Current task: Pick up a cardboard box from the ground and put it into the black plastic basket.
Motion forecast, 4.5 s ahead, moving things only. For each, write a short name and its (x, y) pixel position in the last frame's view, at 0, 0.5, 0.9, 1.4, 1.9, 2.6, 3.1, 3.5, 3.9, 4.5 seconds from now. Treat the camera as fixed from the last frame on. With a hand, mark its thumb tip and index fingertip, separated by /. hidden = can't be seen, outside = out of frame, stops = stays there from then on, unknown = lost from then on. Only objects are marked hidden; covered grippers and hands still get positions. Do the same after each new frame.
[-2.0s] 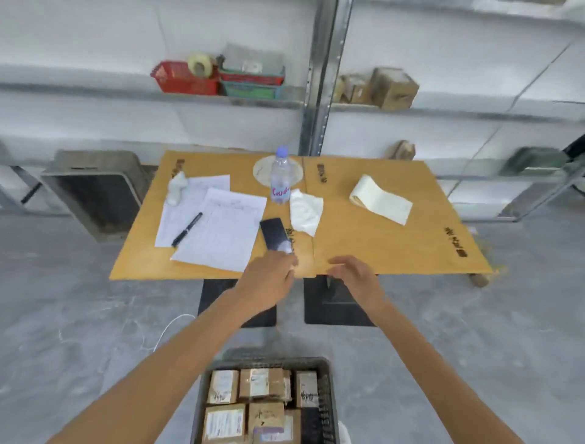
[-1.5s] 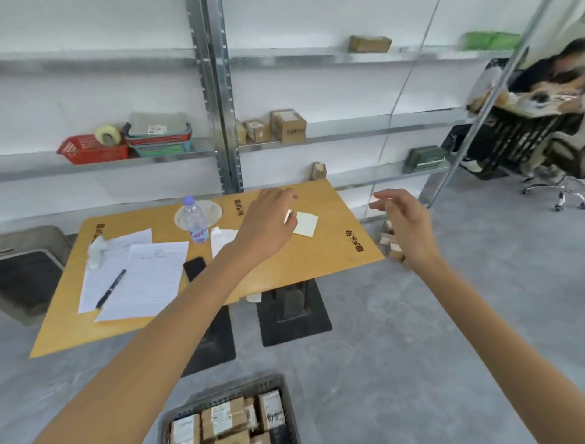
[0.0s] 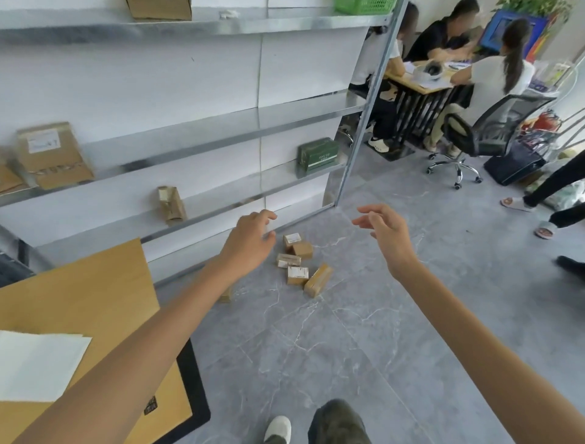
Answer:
long cardboard box with white label: (317, 280) (317, 280) (317, 280) (317, 280) (330, 243) (352, 93) (317, 128) (308, 170) (310, 242) outside
left hand: (272, 230)/(275, 214) (324, 187)/(324, 184) (318, 218)/(318, 220) (312, 282)/(312, 284) (317, 248)/(321, 242) (322, 85)/(321, 100) (289, 127)/(278, 126) (275, 168)/(261, 172) (273, 259)/(257, 271) outside
right hand: (372, 215)/(359, 211) (374, 177)/(367, 177) (359, 206)/(353, 206) (332, 261)/(331, 258) (345, 231)/(344, 229) (389, 84)/(391, 92) (363, 122)/(365, 115) (357, 161)/(359, 159) (363, 221)/(369, 218) outside/(279, 428)

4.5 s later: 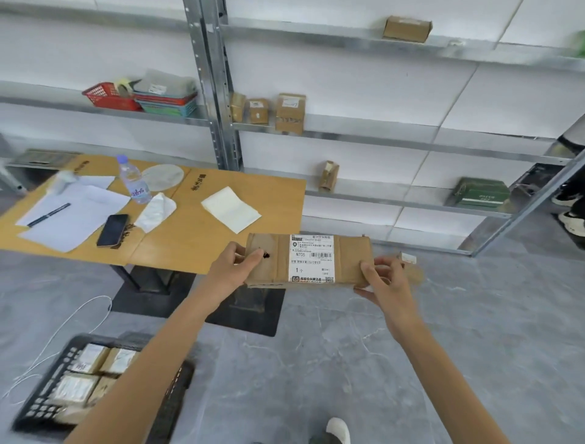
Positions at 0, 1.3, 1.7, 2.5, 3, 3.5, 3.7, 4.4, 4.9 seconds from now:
long cardboard box with white label: (309, 260) (30, 306) (15, 303) (2, 393) (52, 414) (50, 411) (50, 411) hidden hidden
left hand: (262, 246)/(249, 257) outside outside outside (28, 416)/(41, 397) (7, 410)/(22, 399) (8, 364)/(19, 360) outside (193, 223)/(211, 197)
right hand: (362, 262)/(370, 260) (76, 310)/(95, 304) (54, 309)/(74, 292) (28, 394)/(48, 381) (73, 414)/(90, 404) (68, 401)/(86, 389) (70, 355)/(77, 352) outside (296, 301)/(295, 283)

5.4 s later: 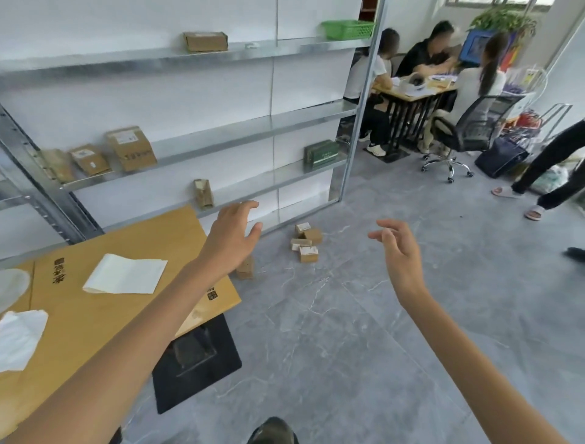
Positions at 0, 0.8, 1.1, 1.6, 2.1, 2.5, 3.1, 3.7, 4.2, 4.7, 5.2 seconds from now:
small cardboard box with torn white label: (309, 255) (309, 255) (309, 255) (309, 255) (309, 255) (312, 232) (315, 114) (295, 90) (289, 108) (291, 150) (258, 222)
left hand: (260, 221)/(256, 202) (296, 161)/(294, 155) (312, 152)/(310, 149) (302, 191)/(301, 193) (301, 252)/(297, 250) (301, 232)/(303, 230) (306, 109)/(302, 108) (300, 95)/(284, 96) (279, 102)/(277, 100) (284, 147)/(279, 150) (243, 226)/(238, 230)
right hand: (383, 231)/(376, 224) (354, 162)/(349, 161) (354, 154)/(351, 155) (336, 190)/(334, 194) (319, 250)/(319, 249) (323, 230)/(318, 227) (332, 111)/(329, 104) (299, 87)/(310, 68) (297, 98)/(298, 84) (311, 132)/(302, 123) (280, 205)/(268, 197)

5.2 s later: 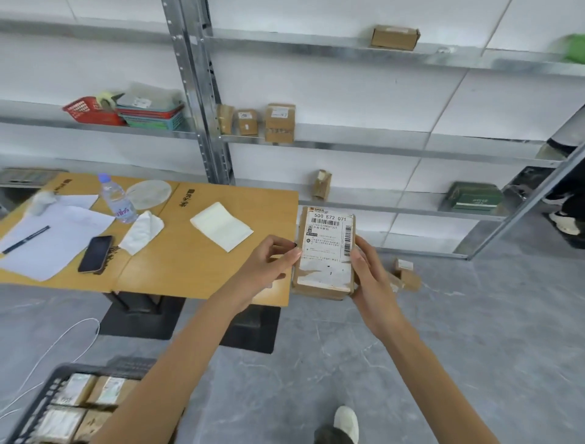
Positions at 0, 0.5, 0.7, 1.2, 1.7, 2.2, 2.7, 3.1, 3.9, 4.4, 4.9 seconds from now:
small cardboard box with torn white label: (324, 252) (220, 356) (179, 397) outside outside outside (31, 403) (109, 402) (138, 401) (77, 381) hidden
left hand: (299, 250)/(295, 250) (199, 346)/(196, 348) (156, 386)/(160, 386) outside outside outside (33, 402)/(45, 385) (92, 414)/(100, 396) (94, 419)/(102, 416) (75, 354)/(85, 350) outside
right hand: (351, 250)/(347, 232) (256, 339)/(254, 321) (222, 373)/(220, 356) outside/(10, 387) outside outside/(15, 334) (48, 402)/(65, 390) (111, 415)/(125, 412) (145, 410)/(164, 396) (121, 349)/(123, 346) (18, 198)/(16, 188)

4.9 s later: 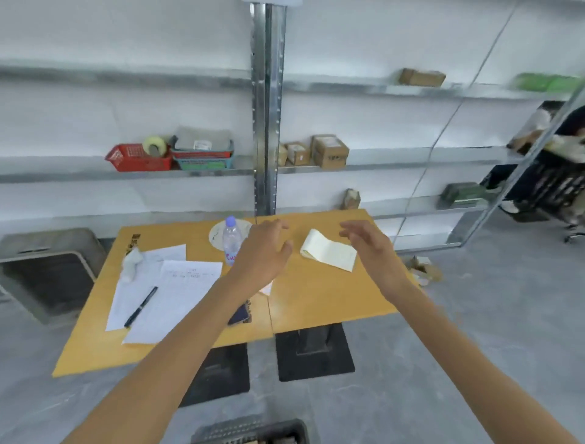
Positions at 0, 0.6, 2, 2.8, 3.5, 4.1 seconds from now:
small cardboard box with blue-marked label: (431, 273) (431, 273) (431, 273) (431, 273) (432, 271) (481, 211)
left hand: (289, 237)/(289, 221) (512, 228)/(505, 211) (538, 173)/(534, 168) (489, 197)/(486, 200) (429, 268)/(428, 270) (471, 207)/(472, 208)
right hand: (351, 234)/(339, 226) outside outside (534, 204)/(527, 205) (443, 269)/(442, 271) (497, 210)/(495, 209)

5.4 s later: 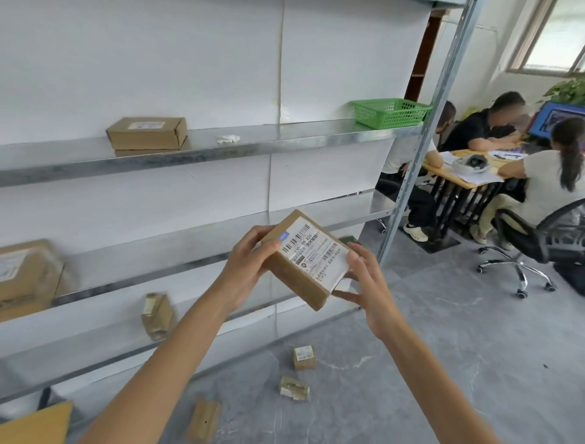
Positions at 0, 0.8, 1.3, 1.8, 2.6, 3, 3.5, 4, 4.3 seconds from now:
small cardboard box with blue-marked label: (306, 259) outside hidden hidden hidden hidden hidden hidden hidden
left hand: (280, 243)/(285, 234) outside unknown
right hand: (344, 253)/(342, 245) outside unknown

